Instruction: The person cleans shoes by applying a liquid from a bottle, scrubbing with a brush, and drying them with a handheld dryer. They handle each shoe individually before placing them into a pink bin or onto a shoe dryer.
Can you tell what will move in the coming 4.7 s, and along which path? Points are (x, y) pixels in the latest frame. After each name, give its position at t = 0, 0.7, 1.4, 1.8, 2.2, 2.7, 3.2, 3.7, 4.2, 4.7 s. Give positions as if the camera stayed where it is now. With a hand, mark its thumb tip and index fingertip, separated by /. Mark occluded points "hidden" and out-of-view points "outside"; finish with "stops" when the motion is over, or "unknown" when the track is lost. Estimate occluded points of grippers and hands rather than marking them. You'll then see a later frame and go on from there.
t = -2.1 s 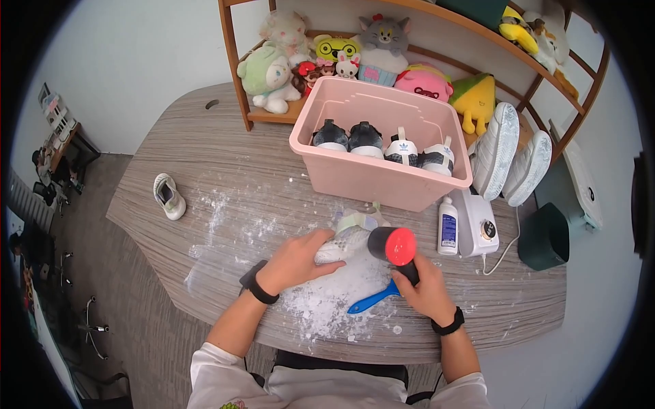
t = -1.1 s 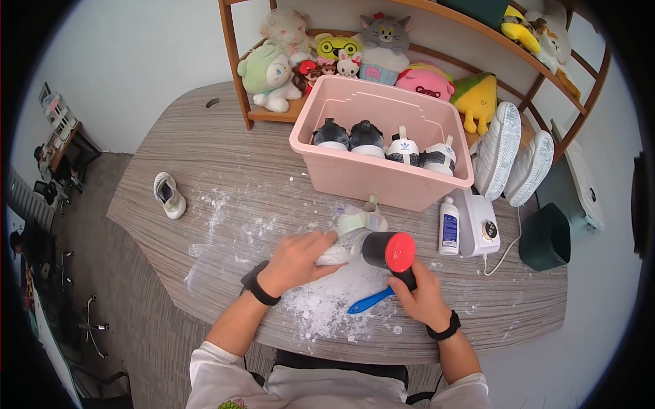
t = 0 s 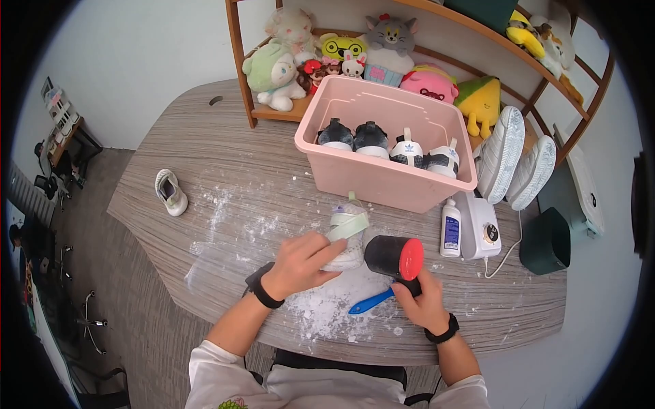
black and red handheld dryer: (395, 260) (384, 278) (368, 294) (383, 285) (395, 254) (403, 245) (395, 251) (408, 238) (419, 231) (422, 232)
small white shoe with green strap: (346, 235) (343, 231) (345, 230) (353, 233) (350, 237) (357, 241) (357, 238) (361, 237) (363, 239) (377, 242)
right hand: (390, 290)/(399, 270) (382, 298)/(392, 276) (379, 303)/(386, 278) (384, 301)/(393, 278) (391, 283)/(398, 265) (399, 272)/(407, 256) (395, 275)/(405, 257) (407, 263)/(416, 251) (418, 255)/(420, 249) (421, 253)/(424, 248)

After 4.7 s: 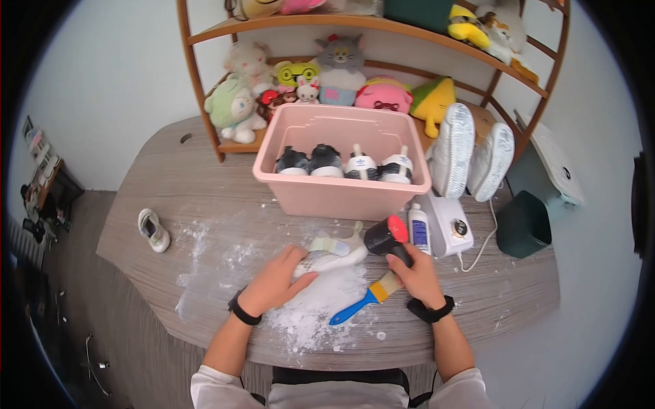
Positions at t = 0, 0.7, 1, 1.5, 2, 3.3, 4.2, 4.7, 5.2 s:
small white shoe with green strap: (333, 254) (337, 275) (342, 273) (345, 267) (326, 259) stops
white sneaker with patterned sole: (453, 151) (453, 151) (453, 151) (453, 151) (453, 151) (457, 138) (430, 118) (392, 116) (370, 132)
white sneaker with patterned sole: (490, 162) (490, 162) (490, 162) (490, 162) (490, 162) (498, 152) (479, 144) (444, 132) (411, 144)
left hand: (316, 279)/(306, 260) (309, 286)/(314, 260) (313, 276)/(333, 250) (319, 255)/(345, 237) (425, 227)/(430, 202) (472, 158)/(438, 134) (464, 125)/(426, 112) (415, 130)/(385, 116) (365, 136)/(367, 125)
right hand: (388, 258)/(392, 253) (395, 263)/(402, 238) (394, 265)/(401, 242) (390, 267)/(400, 248) (440, 237)/(453, 225) (491, 176)/(506, 178) (478, 183)/(514, 164) (447, 178)/(477, 155) (444, 191)/(455, 137)

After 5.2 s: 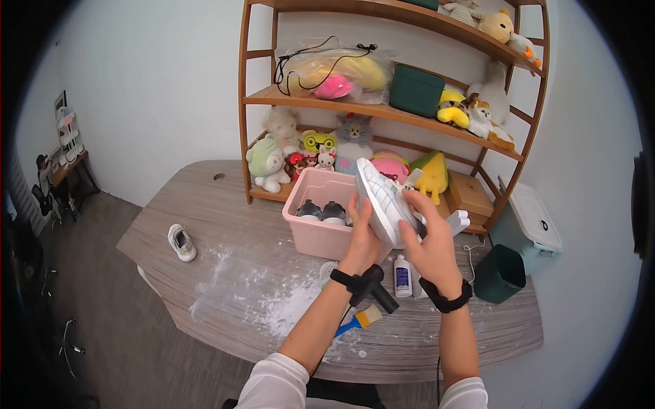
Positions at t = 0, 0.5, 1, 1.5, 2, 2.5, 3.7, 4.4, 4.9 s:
small white shoe with green strap: (327, 274) (327, 274) (327, 274) (327, 274) (327, 274) (327, 274) (333, 287) (366, 261) (437, 193)
white sneaker with patterned sole: (363, 194) (355, 179) (348, 167) (343, 196) hidden hidden (343, 197) stops
white sneaker with patterned sole: (387, 202) (358, 199) (342, 178) (317, 189) (316, 200) (314, 205) (317, 194) stops
left hand: (360, 197)/(365, 190) (328, 198)/(360, 188) (285, 214)/(283, 208) (309, 245)/(287, 220) (308, 244)/(287, 221) (309, 244)/(286, 221) (328, 288)/(330, 274) (331, 274)/(335, 260) (324, 271)/(327, 267)
right hand: (400, 228)/(408, 197) (369, 220)/(369, 218) (343, 154)/(353, 169) (305, 172)/(330, 181) (308, 184)/(331, 188) (304, 184)/(324, 184) (368, 262)/(371, 258) (369, 275)/(383, 262) (426, 208)/(449, 202)

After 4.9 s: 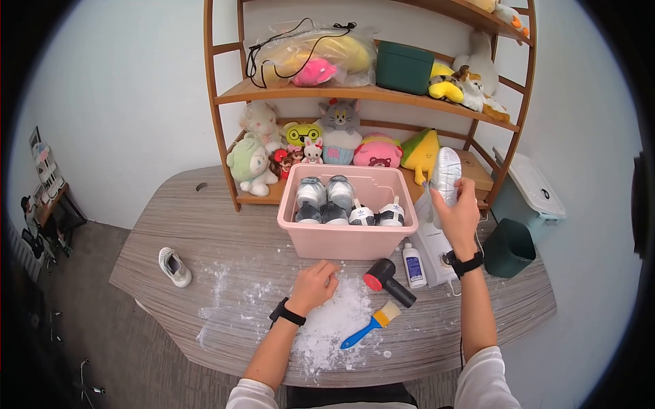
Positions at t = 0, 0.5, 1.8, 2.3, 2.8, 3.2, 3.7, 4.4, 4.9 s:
small white shoe with green strap: (446, 177) (435, 197) (434, 202) stops
small white shoe with green strap: (174, 267) (174, 267) (212, 267) (331, 283) (345, 281) (343, 282) (344, 284) (352, 290) (352, 290)
left hand: (333, 276)/(336, 271) (321, 267)/(321, 263) (217, 283)/(211, 270) (320, 308)/(319, 294) (334, 305)/(337, 298) (337, 304)/(335, 300) (342, 312)/(341, 307) (345, 320)/(349, 313) (343, 318)/(347, 312)
right hand: (434, 193)/(458, 185) (422, 215)/(443, 206) (435, 260)/(440, 252) (412, 277)/(415, 270) (392, 291)/(394, 284) (378, 302)/(378, 293) (352, 325)/(347, 312) (358, 319)/(364, 314) (366, 316)/(367, 312)

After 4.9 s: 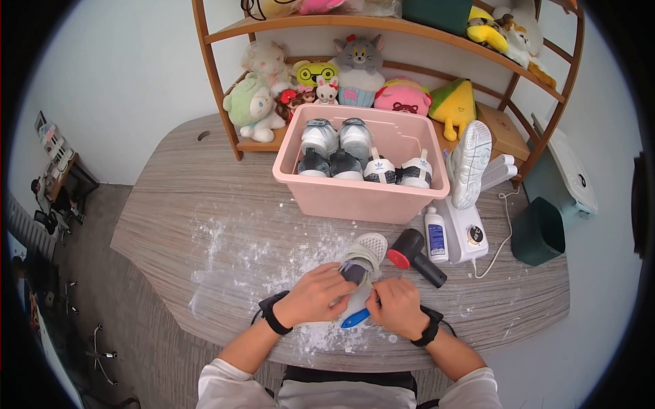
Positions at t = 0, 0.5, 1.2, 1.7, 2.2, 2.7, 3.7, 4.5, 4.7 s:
small white shoe with green strap: (361, 262) (356, 259) (357, 263) (359, 268) (360, 267) (359, 269) (361, 271) (362, 281) (364, 285)
left hand: (347, 296)/(352, 289) (326, 282)/(332, 276) (348, 286)/(352, 275) (346, 295)/(356, 288) (350, 304)/(361, 296) (348, 290)/(351, 276) (348, 288)/(348, 249) (351, 291)/(352, 274) (355, 296)/(355, 284)
right hand: (374, 294)/(376, 290) (393, 279)/(396, 277) (397, 280)/(400, 279) (381, 290)/(388, 291) (379, 285)/(378, 270) (390, 283)/(384, 266) (391, 271)/(396, 263) (378, 293)/(385, 282) (370, 303)/(376, 281)

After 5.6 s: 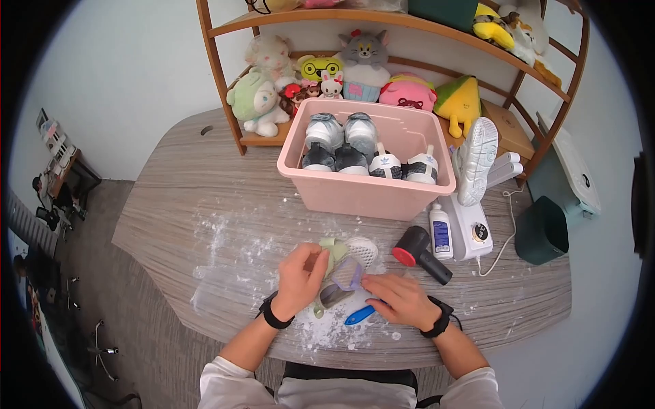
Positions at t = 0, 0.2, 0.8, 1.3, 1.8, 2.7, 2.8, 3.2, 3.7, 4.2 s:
small white shoe with green strap: (345, 272) (350, 275) (361, 283) stops
left hand: (326, 254)/(321, 255) (328, 255)/(326, 257) (351, 296)/(356, 269) (344, 291)/(351, 266) (337, 288)/(350, 267) (343, 285)/(347, 263) (344, 285)/(348, 264) (347, 284)/(350, 265) stops
right hand: (372, 298)/(368, 281) (370, 303)/(363, 285) (359, 310)/(369, 279) (380, 297)/(378, 274) (382, 297)/(374, 280) (371, 300)/(364, 279) (370, 299)/(364, 278) (379, 295)/(365, 283) (370, 304)/(358, 291) (371, 308)/(362, 289)

